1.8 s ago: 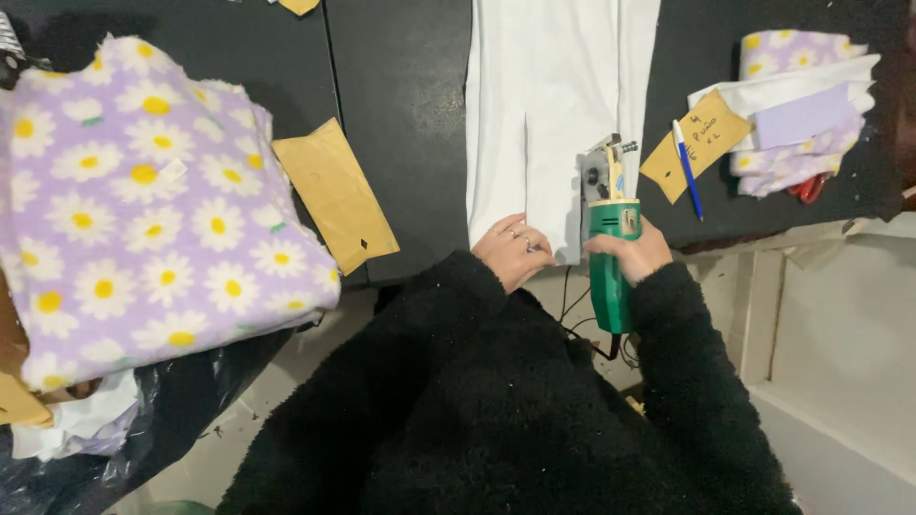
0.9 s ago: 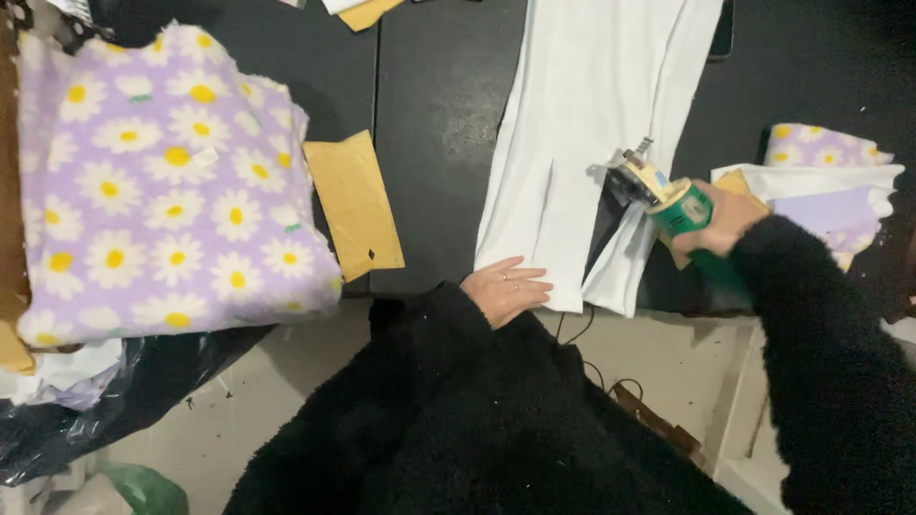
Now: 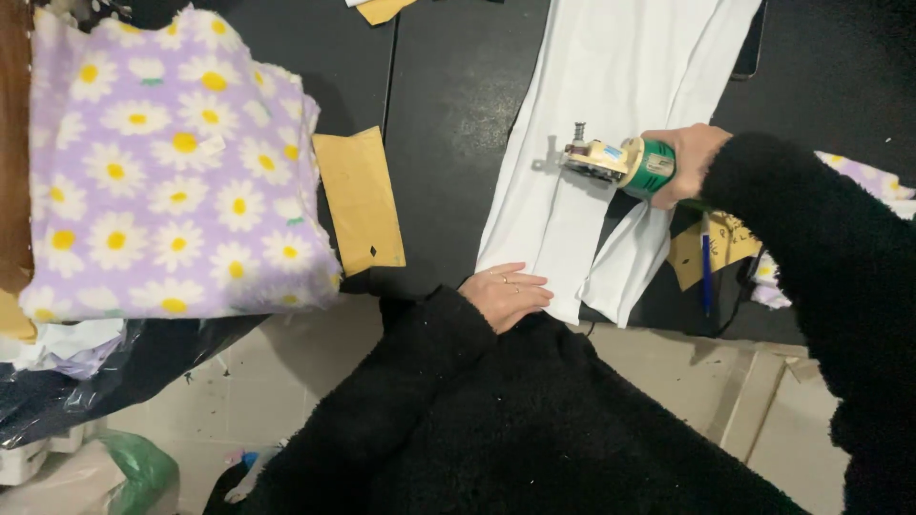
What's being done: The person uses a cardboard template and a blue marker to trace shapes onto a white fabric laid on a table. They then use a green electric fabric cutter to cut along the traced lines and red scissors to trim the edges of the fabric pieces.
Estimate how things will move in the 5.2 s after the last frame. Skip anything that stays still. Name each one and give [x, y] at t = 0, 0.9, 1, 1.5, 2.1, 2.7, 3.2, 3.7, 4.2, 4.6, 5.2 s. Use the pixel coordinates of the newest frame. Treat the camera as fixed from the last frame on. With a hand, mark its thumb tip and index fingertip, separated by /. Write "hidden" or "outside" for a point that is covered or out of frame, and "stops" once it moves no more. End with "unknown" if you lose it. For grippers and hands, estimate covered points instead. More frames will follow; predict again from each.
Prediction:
green electric fabric cutter: [637, 166] [506, 153] [564, 183] [849, 385] outside [890, 335] stops
red-handled scissors: [823, 305] [823, 305] [823, 305] [823, 305] [823, 305] [832, 312] [773, 344] [638, 395] [628, 382] [662, 362] [672, 343]
small white fabric piece: hidden [502, 229] [502, 229] [522, 241] [518, 237] [552, 246] [567, 247] [613, 231] [625, 245] [663, 274] [673, 290]
left hand: [537, 311]/[544, 302] [531, 316]/[543, 295] [511, 290]/[528, 278] [524, 229]/[494, 183] [505, 227]/[483, 207] [524, 235]/[538, 203] [523, 216]/[554, 180] [549, 203]/[558, 148] [553, 212]/[561, 153] [586, 247]/[593, 176] [594, 262]/[604, 188]
right hand: [661, 210]/[638, 153] [546, 201]/[545, 142] [579, 232]/[586, 174] [767, 375]/[821, 372] [833, 314]/[911, 325] [803, 300]/[834, 300] [772, 358]/[766, 346] [715, 464]/[597, 413] [714, 445]/[581, 411] [752, 449]/[588, 363] [737, 423]/[604, 356]

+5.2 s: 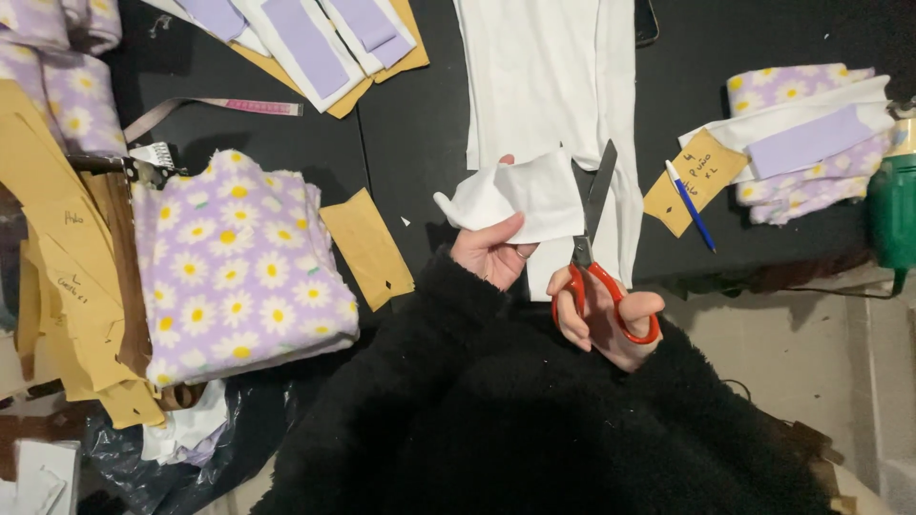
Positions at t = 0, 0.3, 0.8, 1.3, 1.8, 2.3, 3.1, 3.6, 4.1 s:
red-handled scissors: [582, 253] [583, 251] [587, 242] [614, 215] [675, 256] [684, 270] [611, 344] [607, 329] [601, 312]
small white fabric piece: [518, 197] [518, 201] [518, 212] [408, 141] outside [214, 22] stops
small white fabric piece: [548, 269] [548, 269] [548, 269] [548, 269] [548, 269] [562, 238] [548, 219] [555, 236] [572, 226]
left hand: [515, 218]/[509, 161] [519, 223]/[514, 166] [515, 228]/[522, 191] [400, 124]/[394, 107] outside [525, 255]/[535, 242] [469, 185]/[509, 153] [477, 190]/[512, 153] [530, 223]/[542, 181]
right hand: [657, 300]/[550, 291] [625, 291]/[564, 291] [638, 282]/[567, 279] [653, 263]/[580, 246] [691, 279]/[637, 265] [711, 302]/[647, 291] [701, 380]/[591, 377] [701, 376]/[581, 373] [699, 367]/[562, 347]

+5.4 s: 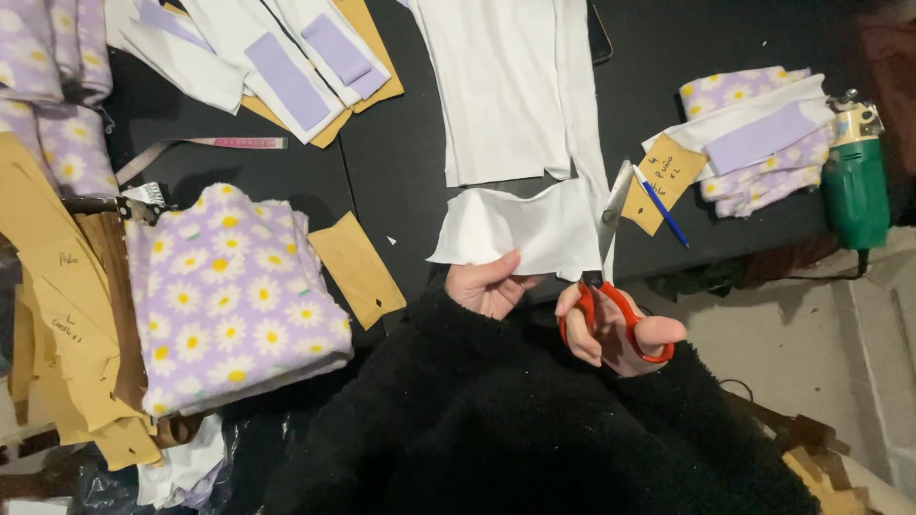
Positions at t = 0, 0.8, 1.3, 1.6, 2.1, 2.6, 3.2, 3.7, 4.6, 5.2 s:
red-handled scissors: [594, 275] [593, 258] [579, 220] [557, 233] [521, 251] [461, 243] [483, 251] stops
blue and white marker pen: [660, 206] [660, 206] [660, 206] [660, 206] [660, 206] [660, 206] [683, 200] [658, 153] [644, 256] [649, 297]
small white fabric piece: [518, 229] [510, 230] [444, 189] [339, 28] [303, 78] [347, 111] stops
long folded white fabric: [512, 100] [512, 100] [512, 100] [512, 100] [512, 100] [512, 100] [543, 135] [549, 145] [547, 159] [548, 163]
left hand: [513, 251]/[520, 210] [509, 253]/[512, 211] [444, 182]/[441, 163] [335, 18]/[303, 2] [328, 126]/[334, 141] [528, 238]/[530, 230] [585, 297]/[567, 291] [603, 272]/[601, 250] [615, 281]/[609, 269] [618, 294]/[612, 261]
right hand: [680, 331]/[562, 314] [659, 309]/[569, 298] [627, 268]/[558, 263] [592, 273]/[542, 274] [521, 289]/[526, 268] [522, 257]/[515, 239] [691, 222]/[708, 209] [657, 181]/[652, 180] [624, 283]/[637, 281] [630, 321]/[643, 307]

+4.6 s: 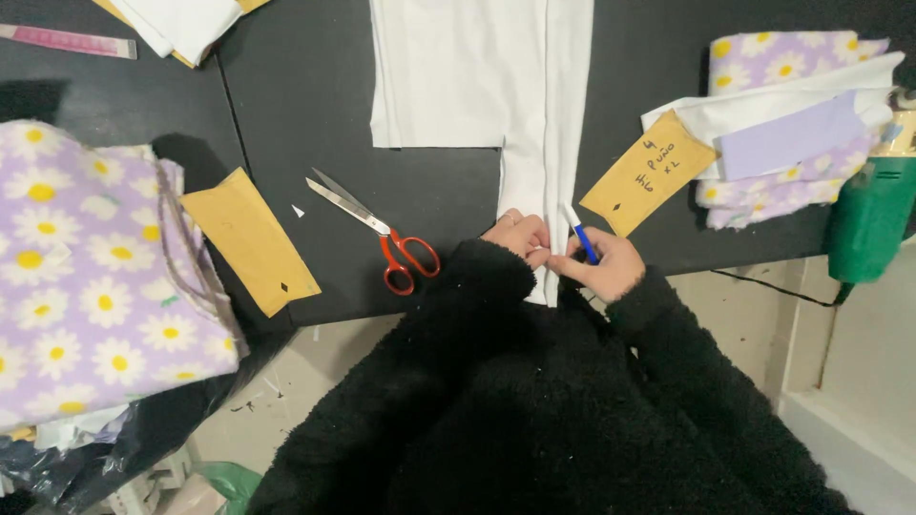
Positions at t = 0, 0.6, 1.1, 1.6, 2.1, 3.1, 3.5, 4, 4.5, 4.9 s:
blue and white marker pen: [582, 239] [578, 280] [592, 285] [576, 306] [565, 292] [605, 178] [585, 171] [587, 244] [588, 263] [598, 252]
plain cardboard template with diamond mark: [252, 240] [252, 240] [252, 240] [252, 240] [252, 240] [252, 240] [252, 240] [252, 240] [253, 234] [467, 207]
long folded white fabric: [490, 89] [490, 95] [488, 89] [488, 74] [486, 65] [483, 26] [483, 15] [464, 115] stops
left hand: [546, 256]/[543, 241] [546, 272]/[547, 235] [534, 301]/[533, 269] [523, 293]/[512, 297] [524, 286]/[514, 287] [558, 265]/[553, 169] [548, 288]/[556, 213] [385, 267]/[365, 223] [293, 259]/[218, 231] [434, 246]/[433, 221]
right hand: [553, 264]/[570, 260] [554, 299]/[571, 284] [566, 302]/[575, 299] [574, 304]/[574, 288] [580, 302]/[573, 286] [584, 191]/[596, 183] [569, 183]/[571, 154] [585, 260]/[582, 234] [574, 278]/[587, 271] [554, 256]/[563, 243]

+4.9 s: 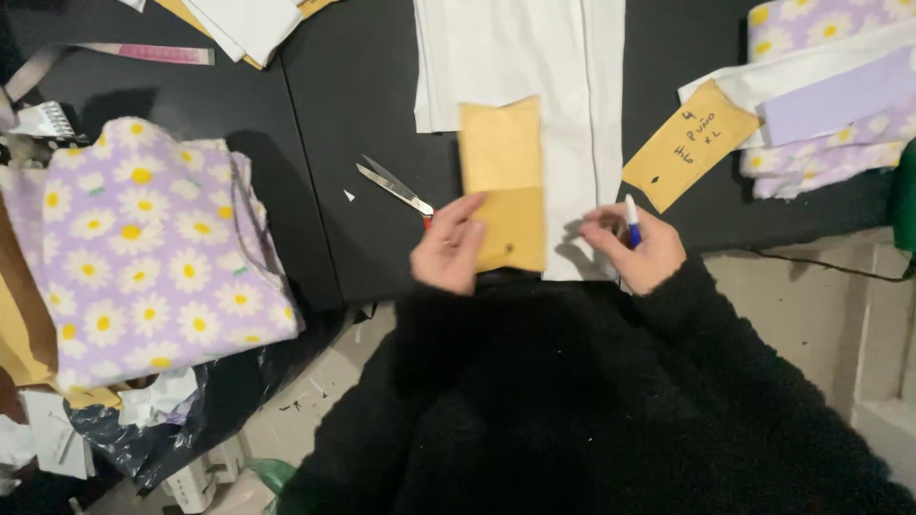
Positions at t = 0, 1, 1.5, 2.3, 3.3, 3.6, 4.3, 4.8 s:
blue and white marker pen: [633, 227] [585, 222] [590, 200] [612, 210] [592, 220] [593, 300] [614, 146] [638, 140]
plain cardboard template with diamond mark: [502, 186] [559, 208] [554, 209] [547, 208] [547, 209] [546, 208] [555, 218] [555, 210]
left hand: [472, 225]/[471, 201] [542, 237]/[563, 210] [559, 245]/[562, 177] [570, 264]/[564, 160] [570, 264]/[557, 163] [569, 269]/[554, 160] [561, 246]/[570, 178] [578, 248]/[596, 180]
right hand: [589, 234]/[598, 222] [564, 246]/[606, 183] [579, 212]/[580, 172] [602, 207]/[605, 191] [586, 221]/[590, 200] [589, 296]/[588, 279] [606, 143]/[604, 145] [607, 133]/[614, 133]

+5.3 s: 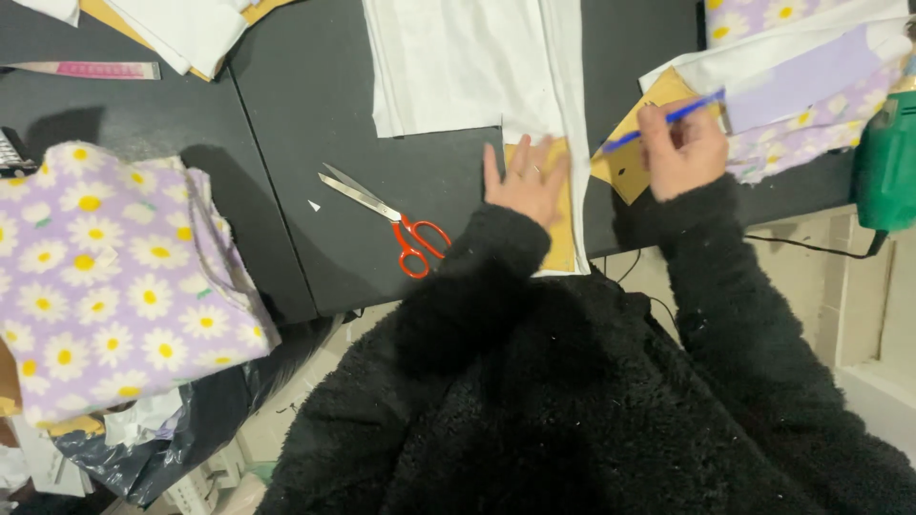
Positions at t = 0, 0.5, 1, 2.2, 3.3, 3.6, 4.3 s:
green electric fabric cutter: [887, 160] outside [913, 221] [613, 364] [610, 334] [609, 314] [591, 269]
blue and white marker pen: [663, 122] [604, 133] stops
plain cardboard template with diamond mark: [544, 200] [432, 183] [423, 201] stops
left hand: [555, 221]/[566, 155] [386, 144]/[363, 109] [590, 264]/[606, 235] [564, 257]/[588, 234] [567, 271]/[573, 220] [566, 271]/[569, 221] [564, 267]/[566, 217]
right hand: [642, 113]/[645, 118] [899, 114]/outside outside [598, 371]/[616, 339] [599, 336]/[620, 314] [603, 314]/[619, 294] [591, 263]/[605, 239]

